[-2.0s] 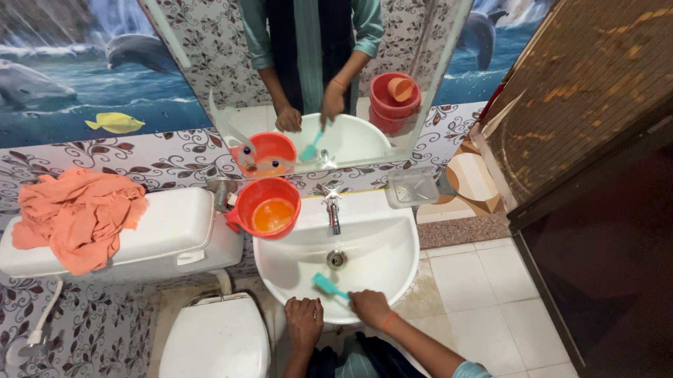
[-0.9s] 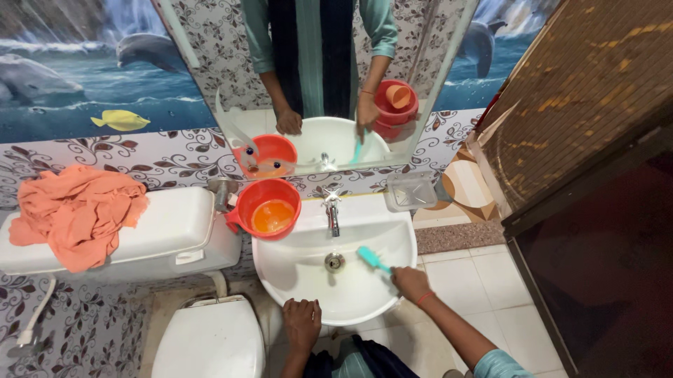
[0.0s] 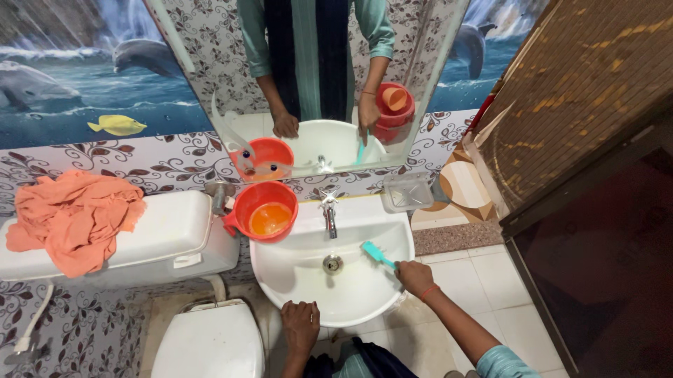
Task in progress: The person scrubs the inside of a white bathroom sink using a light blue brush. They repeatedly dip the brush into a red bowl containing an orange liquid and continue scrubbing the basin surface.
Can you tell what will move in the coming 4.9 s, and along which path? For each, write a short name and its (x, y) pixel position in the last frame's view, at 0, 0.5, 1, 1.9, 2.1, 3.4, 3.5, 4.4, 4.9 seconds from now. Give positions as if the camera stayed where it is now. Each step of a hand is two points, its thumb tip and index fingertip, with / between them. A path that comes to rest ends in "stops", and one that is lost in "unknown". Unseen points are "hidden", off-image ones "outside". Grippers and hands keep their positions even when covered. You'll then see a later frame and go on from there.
light blue scrub brush: (384, 259) (322, 295) (371, 274) (352, 288) (316, 301) (394, 266) (388, 268) (382, 279) (335, 298)
right hand: (395, 271)/(399, 271) (338, 309)/(338, 304) (383, 284)/(385, 283) (365, 301)/(367, 301) (333, 320)/(334, 315) (405, 282)/(409, 284) (398, 285)/(401, 285) (394, 289)/(397, 294) (348, 309)/(351, 310)

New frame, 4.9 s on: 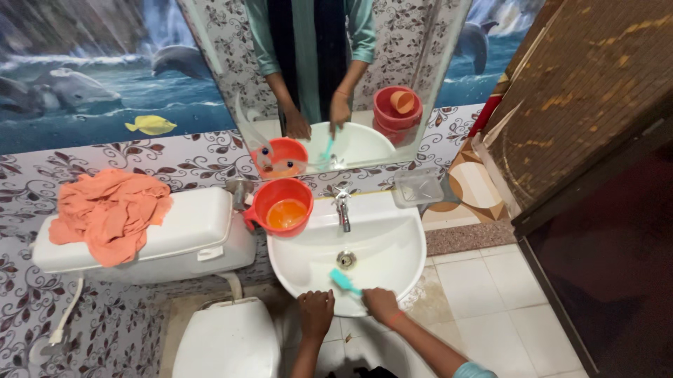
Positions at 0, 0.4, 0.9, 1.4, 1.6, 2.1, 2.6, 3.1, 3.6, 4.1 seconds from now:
light blue scrub brush: (350, 287) (398, 261) (356, 288) (384, 271) (332, 286) (405, 244) (324, 279) (360, 290) (358, 291) (315, 268)
left hand: (332, 293)/(328, 301) (325, 277)/(322, 289) (321, 277)/(316, 288) (322, 276)/(318, 286) (323, 274)/(320, 284) (320, 276)/(318, 289) stops
right hand: (363, 297)/(366, 299) (410, 268)/(413, 272) (373, 296)/(373, 295) (397, 275)/(401, 278) (353, 301)/(353, 298) (422, 252)/(424, 253) (345, 295)/(345, 292) (381, 294)/(376, 291) (379, 294)/(373, 291) (334, 283)/(331, 278)

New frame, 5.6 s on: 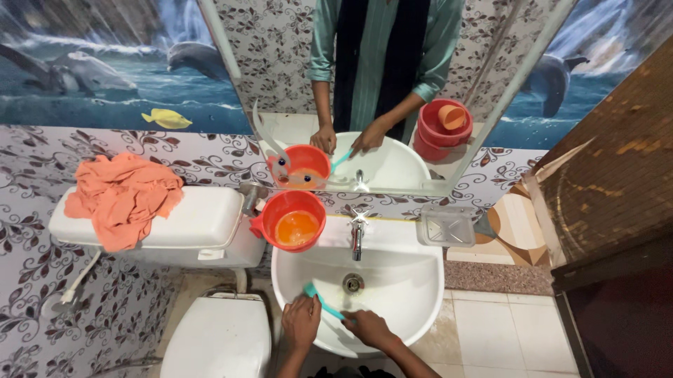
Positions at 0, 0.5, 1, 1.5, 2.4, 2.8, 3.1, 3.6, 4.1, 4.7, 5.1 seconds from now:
light blue scrub brush: (324, 305) (347, 326) (327, 308) (320, 312) (320, 308) (337, 322) (326, 310) (333, 315) (311, 281) (321, 315) (308, 292)
right hand: (345, 323)/(342, 317) (374, 337)/(369, 331) (347, 325)/(345, 318) (336, 331)/(335, 321) (338, 327)/(337, 318) (362, 334)/(358, 327) (349, 324)/(346, 318) (361, 326)/(356, 321) (331, 301)/(329, 294) (343, 334)/(340, 325) (320, 323)/(323, 302)

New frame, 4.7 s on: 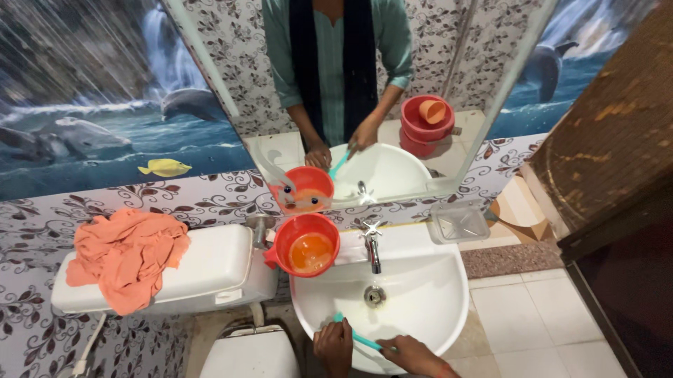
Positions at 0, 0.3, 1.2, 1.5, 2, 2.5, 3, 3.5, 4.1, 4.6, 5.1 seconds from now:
light blue scrub brush: (356, 336) (338, 315) (392, 342) (408, 339) (394, 342) (408, 312) (427, 304) (411, 331) (406, 336) (414, 306) (418, 302)
left hand: (346, 320)/(344, 332) (348, 321)/(345, 332) (373, 364)/(372, 344) (388, 354)/(385, 346) (371, 355)/(369, 347) (390, 323)/(387, 314) (417, 342)/(414, 321) (392, 355)/(390, 334) (380, 351)/(380, 339) (395, 321)/(395, 307) (399, 318)/(398, 305)
right hand: (384, 351)/(377, 342) (358, 344)/(355, 323) (438, 315)/(438, 305) (437, 313)/(435, 307) (435, 310)/(435, 319) (434, 309)/(435, 320) (438, 306)/(442, 322) stops

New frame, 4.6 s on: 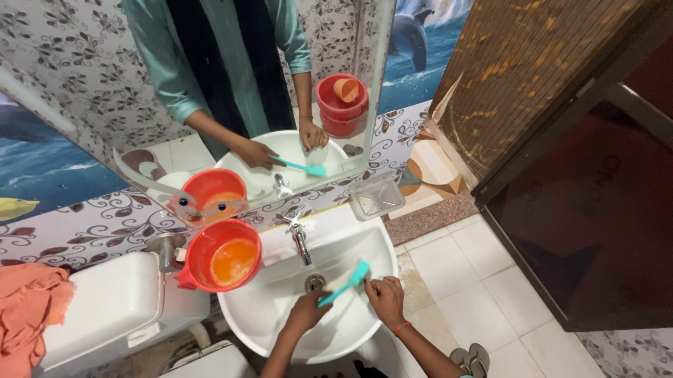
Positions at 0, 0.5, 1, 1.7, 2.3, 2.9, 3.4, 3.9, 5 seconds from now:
light blue scrub brush: (347, 286) (350, 281) (335, 319) (339, 317) (342, 312) (346, 291) (350, 271) (346, 312) (351, 286)
left hand: (331, 306)/(330, 292) (334, 302)/(332, 289) (314, 341)/(314, 328) (321, 342)/(320, 326) (328, 336)/(325, 321) (330, 314)/(327, 303) (340, 298)/(336, 286) (326, 334)/(326, 321) (334, 307)/(332, 296)

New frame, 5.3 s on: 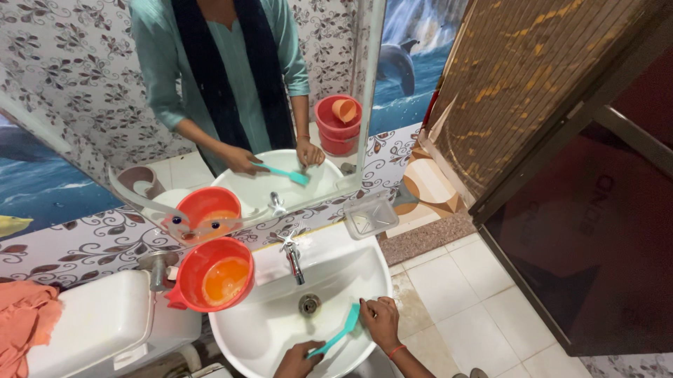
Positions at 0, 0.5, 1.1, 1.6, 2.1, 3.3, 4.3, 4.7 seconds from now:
light blue scrub brush: (342, 333) (338, 332) (348, 311) (350, 290) (347, 324) (330, 342) (343, 293) (320, 326)
left hand: (323, 356)/(324, 342) (322, 352)/(321, 338) (333, 336)/(332, 323) (341, 313)/(336, 305) (331, 346)/(329, 336) (314, 364)/(314, 347) (334, 319)/(328, 308) (311, 350)/(308, 333)

